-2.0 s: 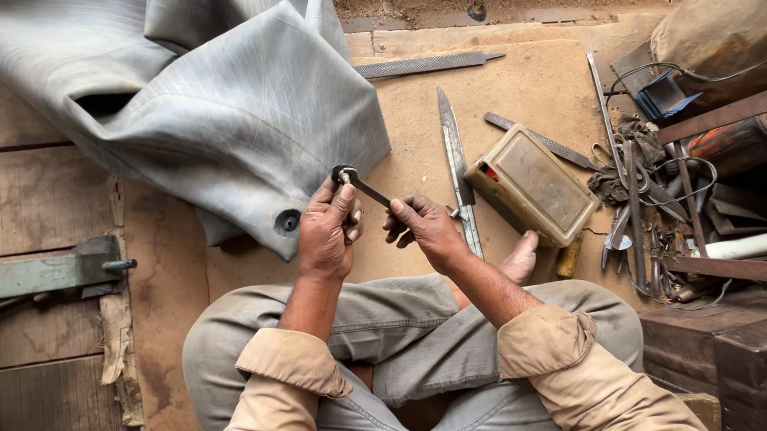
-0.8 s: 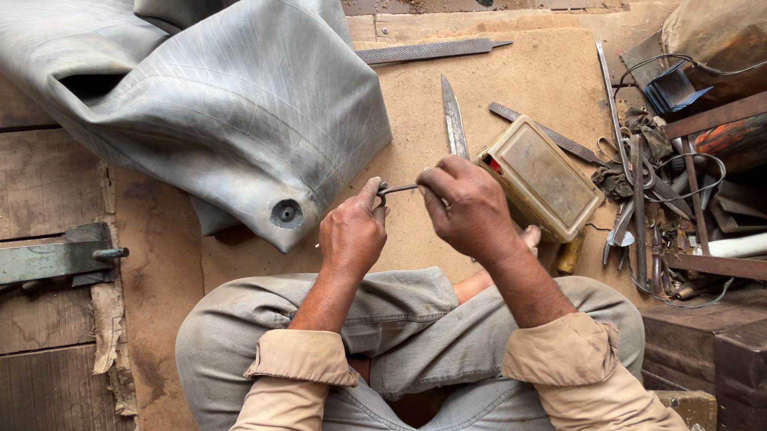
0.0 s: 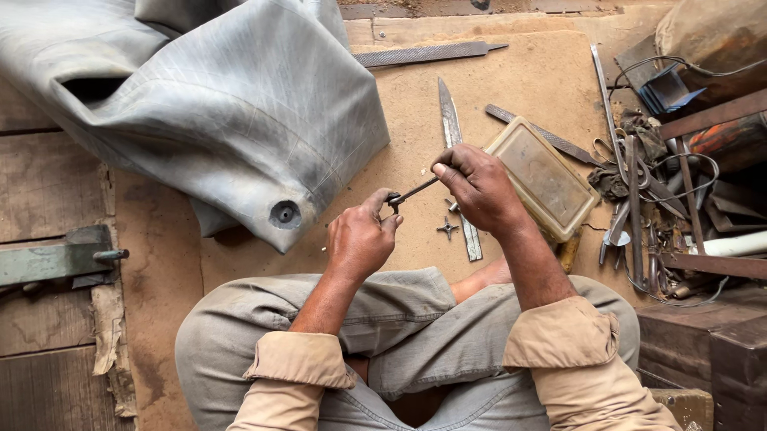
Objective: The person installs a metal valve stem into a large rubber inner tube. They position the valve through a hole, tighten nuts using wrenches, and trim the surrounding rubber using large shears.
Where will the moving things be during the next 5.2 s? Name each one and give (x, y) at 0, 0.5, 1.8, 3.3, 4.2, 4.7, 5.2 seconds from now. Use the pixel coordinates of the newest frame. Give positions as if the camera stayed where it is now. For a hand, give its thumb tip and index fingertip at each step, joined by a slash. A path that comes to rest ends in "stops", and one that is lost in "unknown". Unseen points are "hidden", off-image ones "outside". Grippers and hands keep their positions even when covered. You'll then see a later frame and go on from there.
metal valve stem: (393, 206) (387, 203) (387, 218) (378, 154) (394, 154) (414, 153) (414, 163)
small open-ended wrench: (424, 186) (414, 199) (407, 220) (441, 166) (425, 175) (430, 165) (431, 168)
left hand: (398, 220)/(388, 194) (389, 216)/(382, 192) (389, 226)/(389, 209) (365, 148)/(404, 132) (387, 162)/(401, 136) (408, 164)/(415, 134) (415, 176)/(424, 157)
right hand: (438, 169)/(441, 172) (421, 202)/(431, 196) (403, 221)/(416, 213) (443, 163)/(431, 164) (429, 175)/(420, 178) (426, 164)/(419, 170) (424, 168)/(435, 180)

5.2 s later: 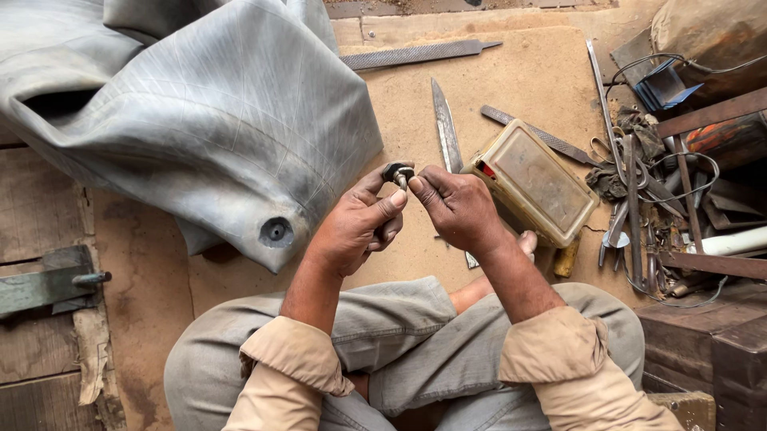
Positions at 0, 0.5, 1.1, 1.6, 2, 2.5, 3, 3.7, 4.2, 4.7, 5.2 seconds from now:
metal valve stem: (400, 178) (389, 214) (379, 169) (383, 173) (370, 170) (387, 173) (391, 174) (386, 170) (402, 179) (402, 177) (372, 164)
small open-ended wrench: (418, 181) (416, 185) (412, 190) (400, 211) (410, 180) (403, 205) (416, 180) (437, 170) (440, 175) (445, 167) (403, 189)
left hand: (402, 192)/(411, 171) (391, 231)/(389, 206) (376, 174)/(388, 160) (370, 176)/(391, 158) (357, 173)/(378, 155) (378, 180)/(396, 160) (393, 186)/(397, 160) (392, 188)/(382, 155) (407, 196)/(399, 157) (408, 197)/(399, 157) (368, 174)/(379, 155)
right hand: (411, 182)/(423, 193) (399, 214)/(414, 211) (413, 187)/(406, 192) (401, 194)/(388, 192) (409, 181)/(399, 181) (400, 189)/(393, 190) (415, 184)/(410, 177) (423, 170)/(429, 181) (418, 171)/(403, 186) (414, 175)/(410, 182) (400, 197)/(394, 209)

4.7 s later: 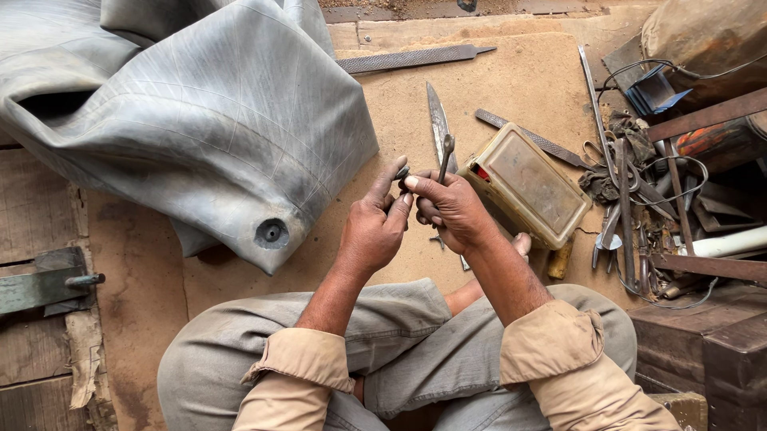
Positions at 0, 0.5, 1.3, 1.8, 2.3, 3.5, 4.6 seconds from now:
metal valve stem: (401, 181) (372, 168) (393, 189) (374, 174) (386, 173) (374, 167) (378, 171)
small open-ended wrench: (443, 171) (402, 192) (417, 187) (429, 175) (402, 207) (408, 204) (435, 166)
left hand: (407, 200)/(399, 161) (368, 178)/(379, 159) (389, 208)/(387, 178) (375, 191)/(364, 158) (384, 182)/(392, 163) (379, 178)/(382, 160) (385, 186)/(372, 154)
right hand: (413, 179)/(409, 185) (400, 200)/(394, 212) (418, 196)/(418, 189) (431, 182)/(431, 176) (402, 200)/(394, 208) (404, 200)/(399, 203) (432, 167)/(431, 166)

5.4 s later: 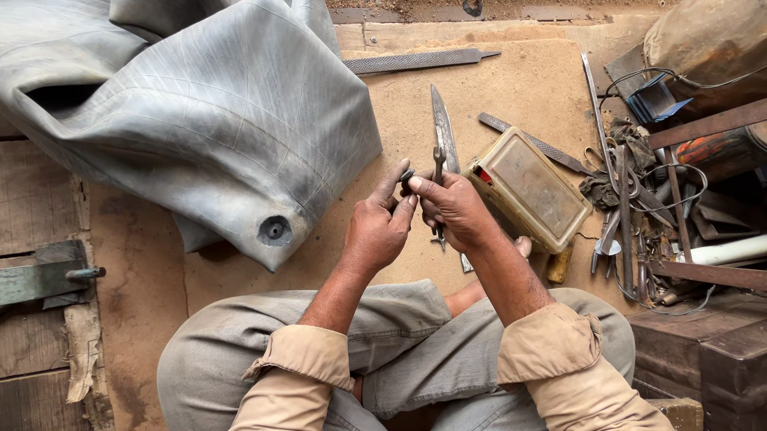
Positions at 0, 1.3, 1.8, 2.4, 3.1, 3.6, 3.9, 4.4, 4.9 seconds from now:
right hand: (416, 181)/(411, 187) (411, 185)/(416, 175) (414, 184)/(414, 177) (422, 175)/(408, 187) (416, 179)/(415, 177) (424, 181)/(411, 180) (434, 178)/(419, 174) (436, 171)/(422, 174) (431, 171)/(422, 170)

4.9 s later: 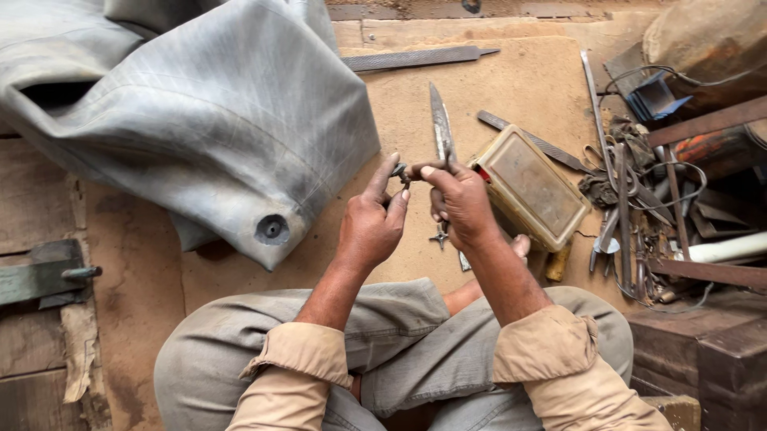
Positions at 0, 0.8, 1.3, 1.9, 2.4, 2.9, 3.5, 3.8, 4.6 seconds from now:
metal valve stem: (401, 176) (398, 173) (386, 195) (351, 197) (355, 208) (367, 238) (359, 241) (357, 236) (410, 353)
small open-ended wrench: (443, 186) (419, 209) stops
left hand: (406, 195)/(393, 154) (401, 196)/(385, 154) (391, 213)/(373, 175) (355, 220)/(347, 187) (364, 227)/(349, 193) (374, 265)/(360, 221) (370, 264)/(351, 221) (370, 261)/(352, 217) (414, 364)/(426, 330)
right hand: (428, 170)/(419, 169) (447, 178)/(453, 168) (611, 328)/(631, 303) outside (672, 424)/(690, 430) outside unknown

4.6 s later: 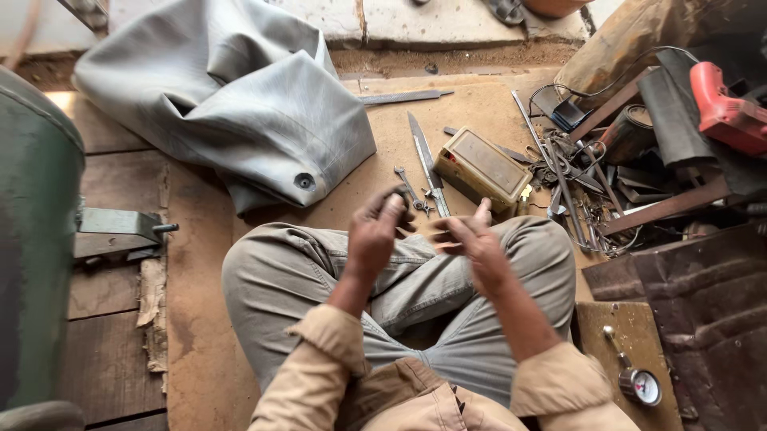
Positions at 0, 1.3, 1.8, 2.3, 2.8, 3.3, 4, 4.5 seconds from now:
metal valve stem: (397, 200) (297, 163) (324, 177) (303, 189) (317, 194) (324, 189) stops
small open-ended wrench: (409, 187) (409, 187) (409, 187) (409, 187) (409, 187) (401, 173) (456, 178) hidden
left hand: (398, 200)/(406, 188) (284, 149)/(298, 150) (319, 169)/(327, 168) (288, 177)/(295, 178) (313, 178)/(318, 181) (324, 173)/(326, 175) stops
right hand: (456, 220)/(440, 225) (411, 175)/(409, 172) (410, 166)/(408, 161) (505, 86)/(468, 102) (410, 155)/(409, 153) (409, 183)/(412, 180) (469, 187)/(469, 185) (445, 152)/(451, 149)

